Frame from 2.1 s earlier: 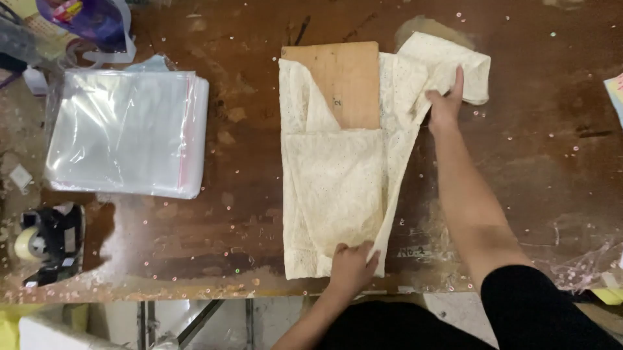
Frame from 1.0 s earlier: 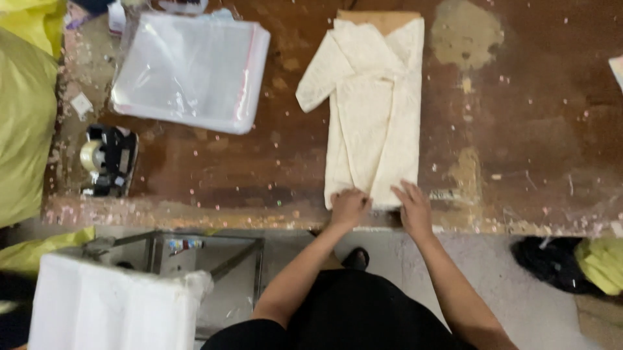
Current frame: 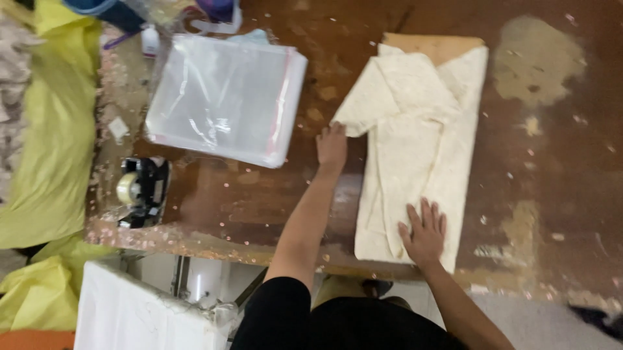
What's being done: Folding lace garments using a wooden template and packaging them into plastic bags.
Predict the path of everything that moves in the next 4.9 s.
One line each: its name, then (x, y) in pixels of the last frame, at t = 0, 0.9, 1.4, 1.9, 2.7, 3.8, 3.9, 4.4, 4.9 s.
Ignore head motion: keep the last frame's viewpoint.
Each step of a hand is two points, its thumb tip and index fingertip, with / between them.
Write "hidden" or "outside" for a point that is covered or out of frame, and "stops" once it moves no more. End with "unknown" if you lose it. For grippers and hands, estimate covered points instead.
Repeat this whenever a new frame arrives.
cream lace garment: (419, 151) (425, 144) (427, 139) (424, 133) (424, 155) (422, 102) (421, 100) (415, 176) (404, 181)
wooden template board: (434, 49) (434, 49) (434, 49) (434, 49) (434, 49) (424, 42) (424, 42) (415, 243) (409, 243)
left hand: (342, 138)/(343, 128) (326, 113)/(312, 108) (370, 117)/(356, 115) (511, 142)/(510, 126) (400, 192)/(400, 168) (383, 84)/(358, 87) (391, 88)/(374, 90) (348, 186)/(359, 180) (360, 203)/(349, 198)
right hand: (399, 225)/(408, 204) (416, 223)/(420, 206) (411, 136)/(423, 113) (440, 129)/(453, 106) (454, 209)/(450, 192) (461, 103)/(475, 104) (456, 100)/(468, 106) (471, 172)/(471, 164) (461, 179)/(471, 168)

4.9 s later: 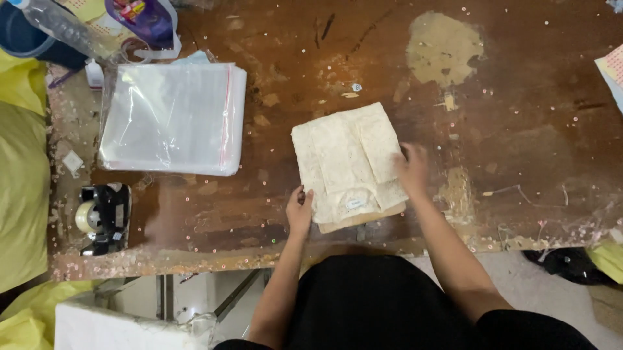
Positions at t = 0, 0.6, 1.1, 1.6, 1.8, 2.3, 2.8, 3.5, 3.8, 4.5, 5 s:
cream lace garment: (348, 163) (343, 168) (346, 157) (347, 149) (345, 149) (341, 167) (362, 154) (324, 156) (326, 157) (454, 219) (459, 214)
wooden template board: (362, 219) (357, 222) (364, 211) (450, 253) (474, 185) (484, 160) stops
clear plastic bag: hidden hidden hidden hidden hidden hidden hidden (168, 113) (170, 114) (350, 156) (358, 139)
left hand: (310, 189)/(302, 188) (307, 194)/(303, 189) (345, 152)/(345, 133) (341, 154)/(339, 134) (321, 168)/(300, 155) (323, 192)/(306, 188) (355, 176)/(345, 168) (215, 142)/(204, 127) (212, 138)/(211, 127) (378, 212)/(378, 200) (410, 172)/(418, 165)
right hand: (396, 153)/(404, 143) (382, 173)/(388, 170) (366, 205)/(364, 207) (500, 284)/(500, 285) (489, 210)/(531, 215) (362, 154)/(369, 139) (361, 169)/(361, 166) (316, 163)/(332, 157) (317, 163)/(334, 157) (445, 228)/(458, 227) (460, 236)/(470, 223)

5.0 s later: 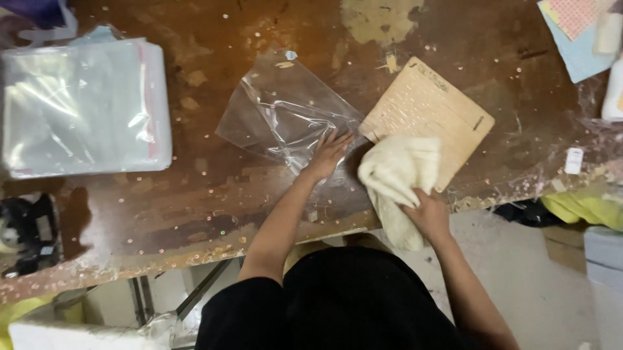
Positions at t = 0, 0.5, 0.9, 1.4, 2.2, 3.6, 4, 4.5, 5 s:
cream lace garment: (399, 183) (353, 188) (314, 155) (324, 155) (298, 160) (298, 117) (298, 123) stops
clear plastic bag: (289, 115) (279, 132) (284, 132) (322, 160) (298, 158) (300, 123) (305, 127) (305, 126) (300, 130)
left hand: (347, 144)/(356, 136) (331, 191)/(346, 178) (361, 227)/(369, 214) (322, 207)/(319, 192) (272, 169)/(258, 166) (303, 184)/(311, 160) (285, 196)/(270, 179) (275, 192)/(282, 189) (253, 188)/(256, 181)
right hand: (400, 206)/(410, 191) (350, 204)/(353, 188) (326, 188)/(334, 179) (319, 177)/(334, 164) (316, 191)/(321, 163) (322, 185)/(329, 159) (308, 201)/(311, 188) (286, 206)/(287, 201) (527, 197)/(527, 200)

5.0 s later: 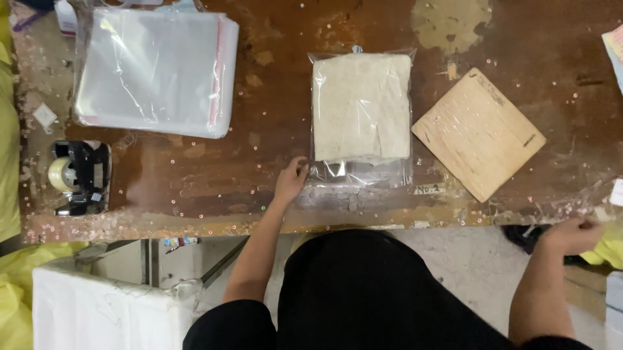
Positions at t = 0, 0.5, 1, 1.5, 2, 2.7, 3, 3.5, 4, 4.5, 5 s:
cream lace garment: (361, 107) (361, 107) (362, 120) (362, 121) (370, 142) (378, 42) hidden hidden hidden hidden hidden
clear plastic bag: (361, 117) (360, 118) (361, 120) (361, 120) (368, 142) (377, 45) hidden hidden hidden hidden hidden
left hand: (306, 166)/(309, 161) (313, 187)/(316, 185) (313, 166)/(309, 169) (322, 163)/(315, 162) (397, 171)/(403, 160) (353, 116)/(352, 101) (347, 127)/(345, 117) (376, 207)/(380, 188) outside outside outside
right hand: (574, 216)/(574, 218) (409, 186)/(405, 179) (409, 159)/(409, 159) (393, 175)/(403, 157) (348, 198)/(353, 198) (369, 100)/(374, 94) (376, 49)/(374, 31) (389, 214)/(393, 201) outside outside outside

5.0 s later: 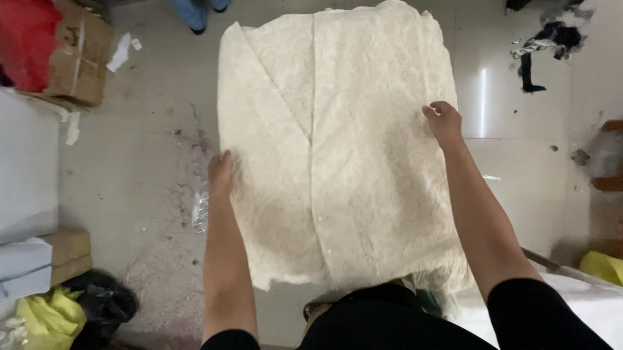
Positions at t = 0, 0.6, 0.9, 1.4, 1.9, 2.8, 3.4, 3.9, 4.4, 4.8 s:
cream lace garment: (336, 151) (339, 145) (338, 149) (331, 153) (262, 258) outside outside outside outside outside
left hand: (227, 149)/(221, 155) (205, 112)/(216, 117) (188, 118)/(194, 121) (184, 136)/(187, 137) outside outside outside outside outside outside
right hand: (425, 108)/(435, 103) (431, 70)/(434, 73) (421, 93)/(432, 85) (416, 68)/(414, 70) (233, 141)/(229, 141) outside unknown

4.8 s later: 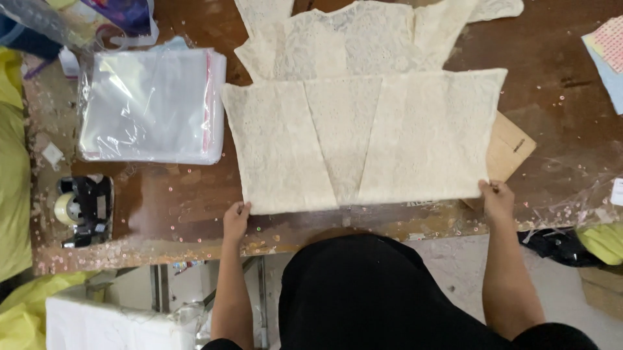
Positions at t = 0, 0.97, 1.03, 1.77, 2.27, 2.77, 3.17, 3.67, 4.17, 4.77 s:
wooden template board: (508, 149) (495, 184) (498, 180) (393, 120) (337, 59) (333, 60) (345, 60) stops
cream lace garment: (362, 122) (358, 130) (359, 128) (341, 124) (341, 124) (341, 124) (339, 141) (365, 130) (349, 119) (386, 123)
left hand: (248, 203)/(251, 208) (347, 214)/(349, 192) (347, 213)/(349, 191) (320, 156)/(323, 152) (295, 93)/(289, 83) (258, 165)/(249, 156) (256, 195)/(252, 181) (323, 189)/(330, 178) (274, 184)/(258, 178) (342, 189)/(331, 163)
right hand: (482, 182)/(485, 184) (489, 156)/(500, 158) (492, 156)/(503, 156) (430, 137)/(437, 136) (367, 80)/(379, 62) (319, 129)/(322, 105) (221, 166)/(240, 132) (347, 143)/(358, 140) (225, 91)/(240, 64) (349, 133)/(353, 128)

